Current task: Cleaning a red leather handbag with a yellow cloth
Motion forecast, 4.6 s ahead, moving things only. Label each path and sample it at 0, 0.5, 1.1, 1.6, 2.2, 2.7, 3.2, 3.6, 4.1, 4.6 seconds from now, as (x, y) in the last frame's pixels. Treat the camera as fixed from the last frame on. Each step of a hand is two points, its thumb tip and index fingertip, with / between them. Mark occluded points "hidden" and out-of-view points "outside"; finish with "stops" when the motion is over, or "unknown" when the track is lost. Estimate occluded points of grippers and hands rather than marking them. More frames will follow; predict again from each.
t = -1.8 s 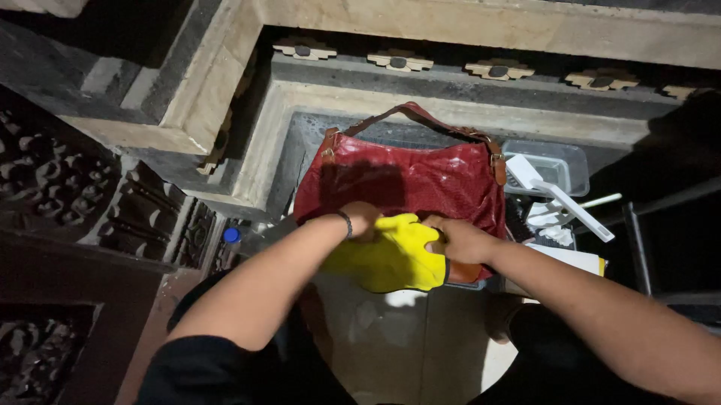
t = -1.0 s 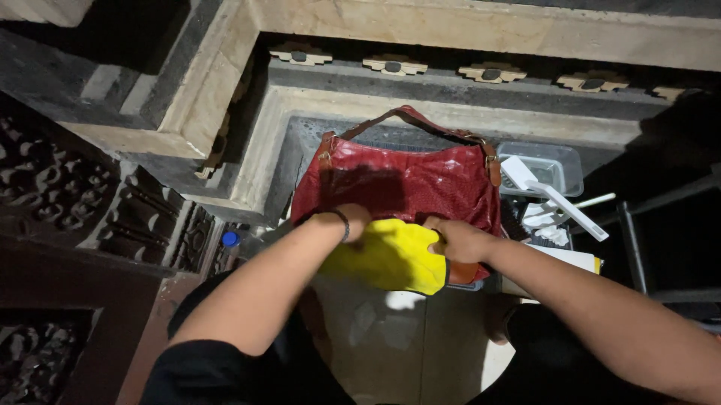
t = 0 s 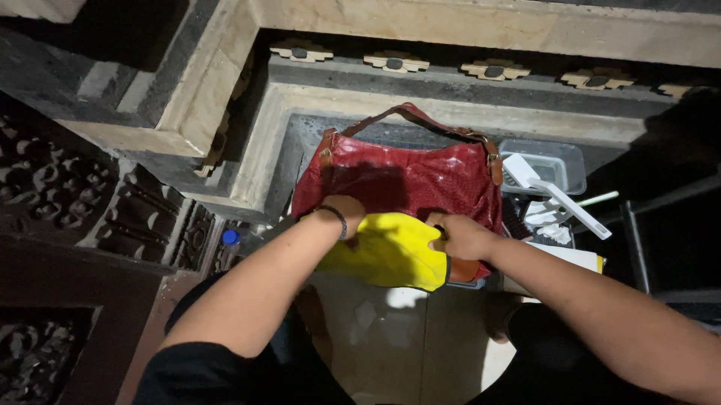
left hand: (359, 228)/(356, 224) (349, 192)/(348, 187) (359, 242)/(365, 228) (359, 218)/(357, 217) (341, 223)/(339, 229) (361, 240)/(360, 233) (384, 252)/(378, 239) (367, 242)/(359, 228) (367, 252)/(365, 229) (386, 249)/(378, 231)
right hand: (427, 243)/(423, 231) (415, 233)/(416, 222) (415, 237)/(412, 226) (420, 227)/(422, 228) (426, 245)/(423, 233) (416, 244)/(411, 233) (416, 242)/(414, 233) (419, 243)/(418, 234) (420, 241)/(420, 232) (418, 232)/(421, 230)

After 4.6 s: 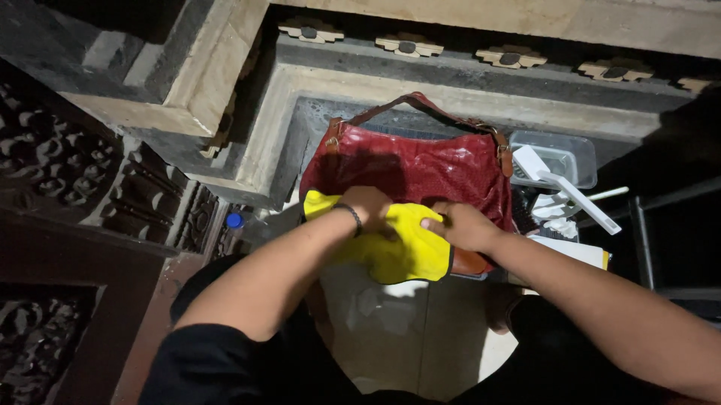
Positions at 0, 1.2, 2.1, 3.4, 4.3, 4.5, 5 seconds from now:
yellow and gray cloth: (397, 241) (411, 250) (416, 253) (420, 203) (416, 215) (427, 212) (400, 207)
left hand: (394, 236)/(385, 218) (402, 199)/(389, 217) (393, 211)/(389, 209) (378, 125)/(375, 117) (404, 204)/(389, 191) (402, 211)/(384, 197) (391, 175)/(380, 170)
right hand: (427, 220)/(429, 219) (422, 232)/(414, 209) (418, 226)/(413, 205) (468, 145)/(469, 141) (396, 188)/(405, 172) (444, 190)/(443, 168) (396, 159)/(391, 141)

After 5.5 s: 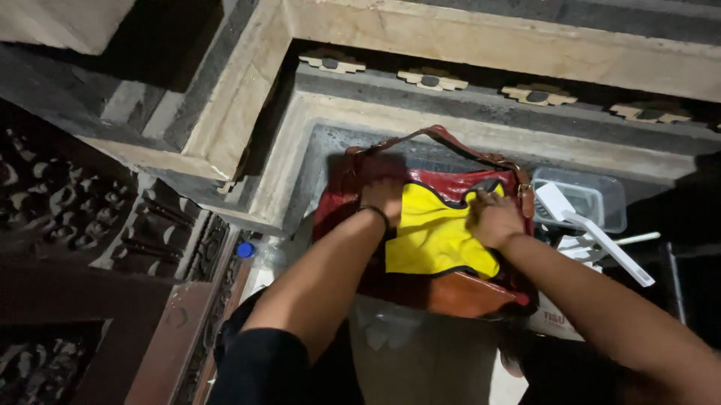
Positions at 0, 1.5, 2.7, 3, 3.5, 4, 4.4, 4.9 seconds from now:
red leather handbag: (424, 223) (435, 225) (437, 228) (447, 230) (451, 227) stops
yellow and gray cloth: (443, 231) (456, 251) (507, 233) (520, 233) (525, 246) (520, 255) (522, 243) (516, 255)
left hand: (401, 200)/(400, 185) (441, 167)/(435, 162) (460, 190)/(458, 185) (473, 202)/(465, 196) (479, 212)/(483, 199) (487, 226)/(480, 224) (489, 255)/(485, 249) (489, 255)/(476, 250)
right hand: (465, 220)/(472, 205) (454, 244)/(466, 222) (547, 183)/(545, 171) (600, 153)/(598, 130) (536, 184)/(535, 168) (498, 220)/(496, 193) (549, 197)/(544, 185) (541, 217)/(534, 193)

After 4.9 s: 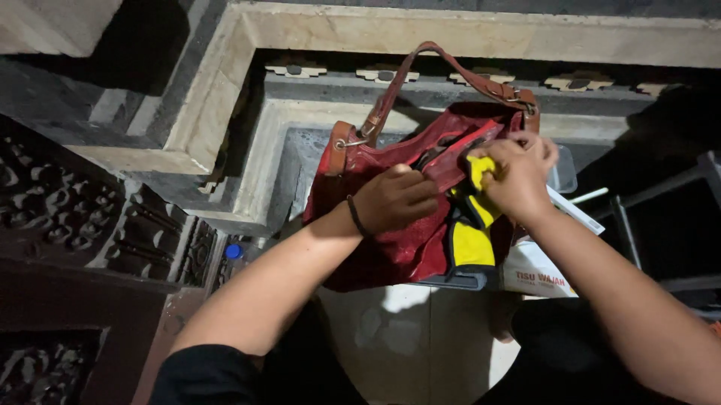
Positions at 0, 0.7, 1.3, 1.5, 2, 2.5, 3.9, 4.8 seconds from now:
yellow and gray cloth: (472, 211) (471, 207) (499, 200) (490, 201) (475, 209) (476, 222) (479, 221) (494, 200)
left hand: (439, 204)/(431, 205) (456, 150)/(447, 150) (458, 146)/(447, 157) (462, 151)/(462, 159) (454, 150)/(455, 157) (481, 158)/(462, 142) (453, 149)/(461, 134) (452, 149)/(454, 144)
right hand: (487, 175)/(479, 155) (481, 168)/(476, 162) (564, 120)/(575, 127) (508, 134)/(527, 117) (479, 163)/(489, 144) (476, 188)/(480, 169) (463, 168)/(477, 147) (529, 150)/(528, 145)

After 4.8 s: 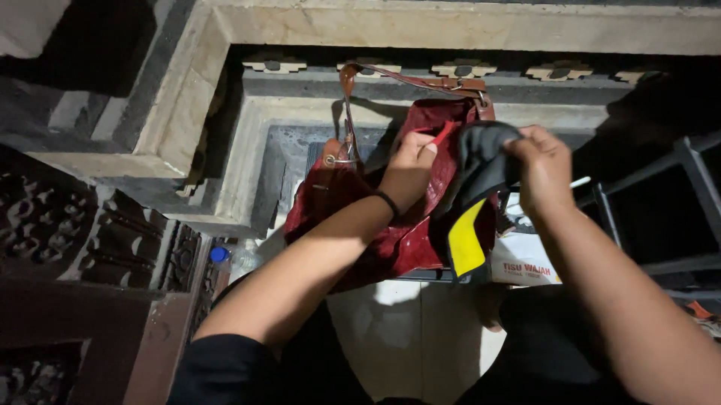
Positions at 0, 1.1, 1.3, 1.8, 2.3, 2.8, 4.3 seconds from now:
red leather handbag: (391, 197) (390, 202) (389, 203) (386, 207) (385, 199) (378, 182) (380, 156)
yellow and gray cloth: (475, 197) (459, 204) (441, 213) (440, 208) (448, 196) (443, 207) (446, 182)
left hand: (433, 146)/(435, 141) (418, 140)/(426, 138) (416, 137)/(423, 137) (409, 142)/(413, 145) (398, 126)/(401, 132) (442, 170)/(442, 174) (430, 153)/(430, 157)
right hand: (508, 145)/(507, 141) (491, 140)/(486, 134) (440, 159)/(429, 153) (428, 147)/(437, 138) (463, 132)/(469, 130) (437, 151)/(441, 160) (450, 138)/(470, 119)

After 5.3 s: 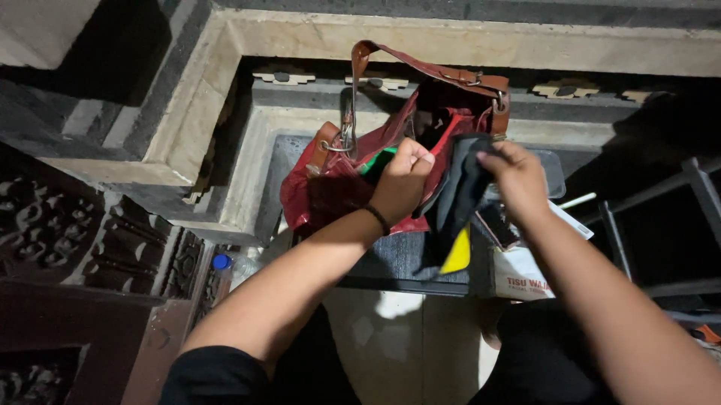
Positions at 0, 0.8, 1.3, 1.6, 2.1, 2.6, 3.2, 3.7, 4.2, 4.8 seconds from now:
yellow and gray cloth: (460, 202) (519, 182) (438, 205) (434, 208) (437, 210) (441, 211) (448, 199) (452, 209) stops
left hand: (429, 157)/(426, 160) (421, 154)/(421, 159) (425, 154)/(422, 158) (430, 163)/(427, 164) (424, 165)/(421, 168) (423, 167)/(420, 170) (435, 181)/(430, 178) (443, 198)/(446, 133) (457, 144)/(443, 144) (459, 135)/(452, 138)
right hand: (470, 154)/(474, 150) (581, 129)/(591, 133) (427, 184)/(432, 155) (430, 181)/(445, 146) (444, 196)/(450, 150) (453, 160)/(475, 159) (463, 149)/(465, 154) (469, 152)/(459, 167) (454, 167)/(451, 163) (467, 152)/(458, 152)

